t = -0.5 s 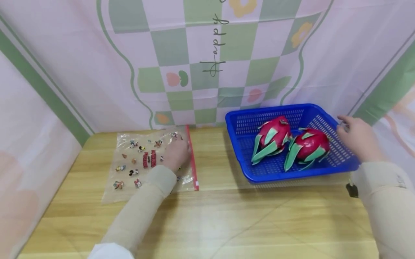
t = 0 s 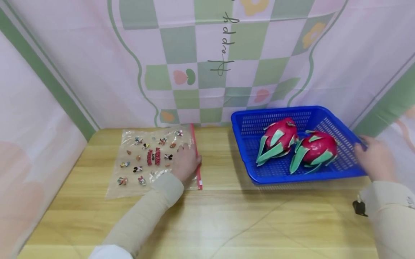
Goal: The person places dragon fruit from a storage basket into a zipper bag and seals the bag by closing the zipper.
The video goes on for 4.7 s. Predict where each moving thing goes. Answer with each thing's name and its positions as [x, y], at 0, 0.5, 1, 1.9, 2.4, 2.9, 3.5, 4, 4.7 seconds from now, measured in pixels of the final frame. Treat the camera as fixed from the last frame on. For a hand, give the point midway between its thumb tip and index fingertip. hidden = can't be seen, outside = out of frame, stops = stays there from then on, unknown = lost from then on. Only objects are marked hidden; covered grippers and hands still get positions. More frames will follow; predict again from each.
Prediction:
clear cartoon-print zipper bag: [154, 160] [154, 160] [155, 159] [158, 154] [157, 154] [157, 153] [155, 152] stops

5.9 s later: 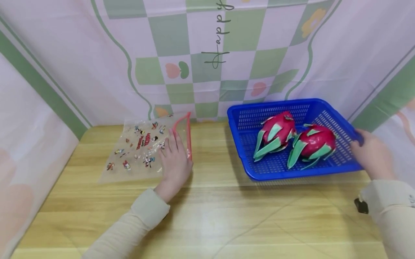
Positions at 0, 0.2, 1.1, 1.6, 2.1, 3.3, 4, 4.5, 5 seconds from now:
right hand: [365, 133] [365, 133] [342, 120] [306, 121] [293, 129] [289, 132] [286, 134] [287, 135] [288, 137]

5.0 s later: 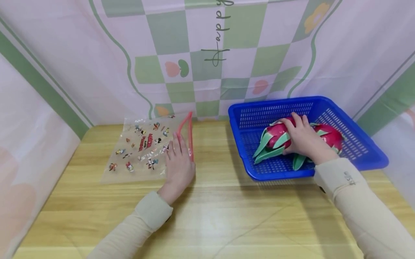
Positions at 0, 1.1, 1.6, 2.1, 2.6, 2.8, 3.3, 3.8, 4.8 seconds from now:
red dragon fruit with green leaves: [280, 136] [281, 139] [281, 140] [282, 140] [284, 140] [284, 140] [288, 133] [291, 120] [264, 113]
right hand: [291, 136] [293, 136] [292, 138] [292, 139] [293, 138] [293, 138] [298, 130] [305, 120] [278, 113]

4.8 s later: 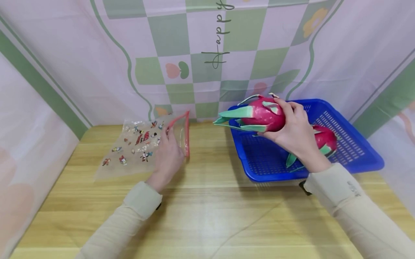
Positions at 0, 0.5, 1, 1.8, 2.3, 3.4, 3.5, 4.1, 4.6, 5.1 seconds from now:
clear cartoon-print zipper bag: [143, 145] [144, 144] [146, 144] [150, 145] [150, 144] [158, 142] [158, 143] [160, 145] stops
red dragon fruit with green leaves: [263, 115] [246, 118] [232, 120] [220, 124] [208, 131] [200, 135] [200, 136] [198, 146] stops
left hand: [182, 137] [182, 135] [185, 134] [190, 134] [189, 134] [199, 137] [199, 137] [200, 141] stops
right hand: [276, 115] [260, 119] [244, 120] [233, 124] [222, 131] [211, 134] [210, 136] [207, 146] [209, 142] [208, 143]

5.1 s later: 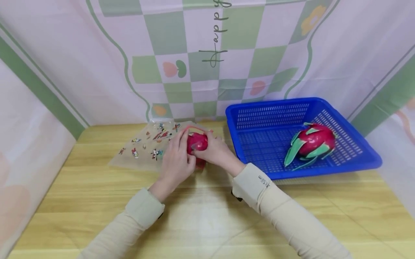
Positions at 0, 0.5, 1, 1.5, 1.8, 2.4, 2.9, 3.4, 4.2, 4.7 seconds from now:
red dragon fruit with green leaves: [196, 142] [197, 142] [198, 137] [197, 134] [199, 130] [196, 134] [194, 135] [183, 134] stops
left hand: [197, 142] [198, 143] [198, 143] [206, 146] [209, 148] [203, 146] [199, 144] [198, 147] [197, 148] [199, 151]
right hand: [206, 141] [206, 139] [212, 132] [215, 131] [216, 130] [215, 134] [214, 137] [215, 134] [204, 135] [202, 138]

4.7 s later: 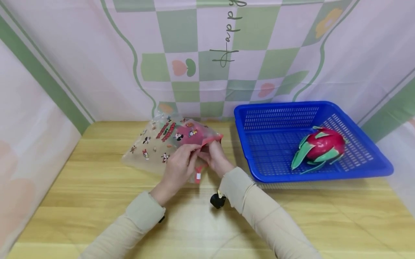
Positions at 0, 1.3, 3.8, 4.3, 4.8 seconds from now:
red dragon fruit with green leaves: [324, 146] [324, 146] hidden [310, 144] [309, 144]
left hand: [208, 149] [193, 143] [199, 146] stops

